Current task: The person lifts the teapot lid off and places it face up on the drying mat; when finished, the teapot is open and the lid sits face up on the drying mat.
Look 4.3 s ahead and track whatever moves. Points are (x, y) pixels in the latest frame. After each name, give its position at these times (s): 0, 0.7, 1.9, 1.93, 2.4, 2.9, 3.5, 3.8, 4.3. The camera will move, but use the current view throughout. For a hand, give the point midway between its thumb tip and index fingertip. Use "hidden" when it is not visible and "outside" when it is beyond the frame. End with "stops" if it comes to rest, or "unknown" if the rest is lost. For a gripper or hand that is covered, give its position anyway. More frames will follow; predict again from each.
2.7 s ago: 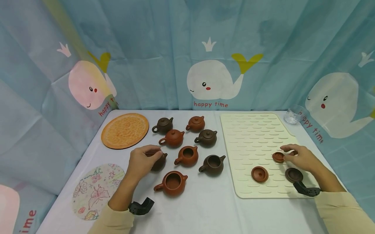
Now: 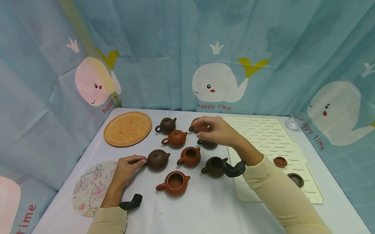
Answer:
dark brown teapot lid: (156, 155) (156, 155) (155, 156) (155, 156) (155, 155) (158, 146) (172, 137) (182, 138) (193, 137)
right hand: (191, 132) (162, 144) (150, 156) (150, 156) (150, 154) (155, 144) (173, 139) (180, 134) (192, 132)

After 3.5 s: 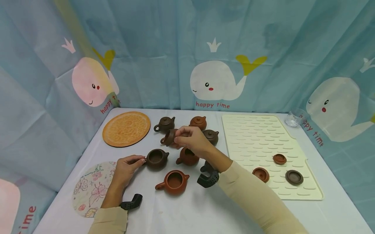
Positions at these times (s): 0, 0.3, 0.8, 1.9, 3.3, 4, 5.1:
dark brown teapot lid: (170, 136) (180, 137) (191, 136) (231, 137) (253, 153) stops
left hand: (140, 159) (140, 159) (140, 159) (140, 159) (140, 159) (140, 159) (153, 136)
right hand: (171, 139) (178, 133) (189, 132) (227, 139) (249, 153) (248, 155) (263, 120)

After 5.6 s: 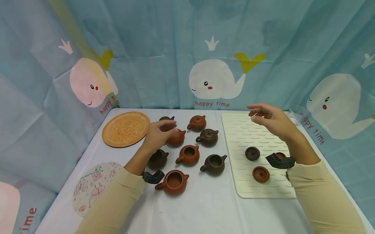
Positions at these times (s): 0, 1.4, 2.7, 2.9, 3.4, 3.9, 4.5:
small dark brown teapot lid: (209, 133) (209, 133) (207, 134) (207, 132) (208, 130) (212, 125) (216, 120)
left hand: (173, 127) (194, 135) (196, 139) stops
right hand: (248, 113) (205, 130) (204, 133) (205, 131) (208, 129) (211, 122) (215, 117)

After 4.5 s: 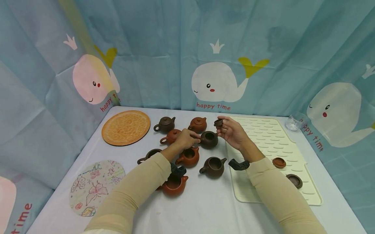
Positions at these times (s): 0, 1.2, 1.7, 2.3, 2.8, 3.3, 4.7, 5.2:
small dark brown teapot lid: (219, 123) (253, 124) (265, 136) (273, 146) stops
left hand: (197, 140) (197, 140) (197, 140) (197, 140) (197, 140) (197, 140) (190, 127) (168, 125)
right hand: (217, 119) (248, 124) (260, 137) (267, 146) (268, 148) (269, 145) (270, 123) (259, 118)

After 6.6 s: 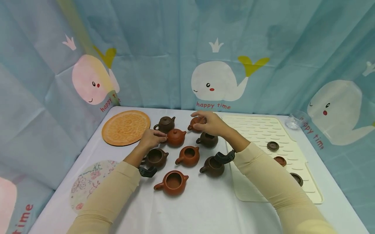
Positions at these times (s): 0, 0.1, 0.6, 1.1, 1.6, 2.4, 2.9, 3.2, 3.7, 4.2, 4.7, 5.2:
red clay teapot lid: (175, 133) (175, 133) (175, 133) (175, 133) (174, 133) (175, 126) (184, 119) (191, 117) (206, 116) (226, 114) (239, 116) (248, 126)
right hand: (189, 121) (185, 123) (175, 128) (171, 130) (170, 133) (174, 125) (185, 122) (189, 113) (202, 114) (222, 115) (233, 113) (242, 127)

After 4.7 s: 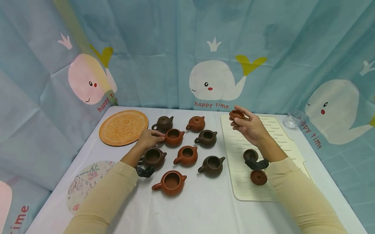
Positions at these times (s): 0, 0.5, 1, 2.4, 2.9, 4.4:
red clay teapot lid: (237, 115) (246, 126) (248, 136) (246, 140) (246, 140) hidden
left hand: (160, 138) (160, 138) (160, 137) (160, 137) (160, 125) (187, 122)
right hand: (232, 112) (240, 126) (243, 137) (245, 130) (258, 113) (206, 108)

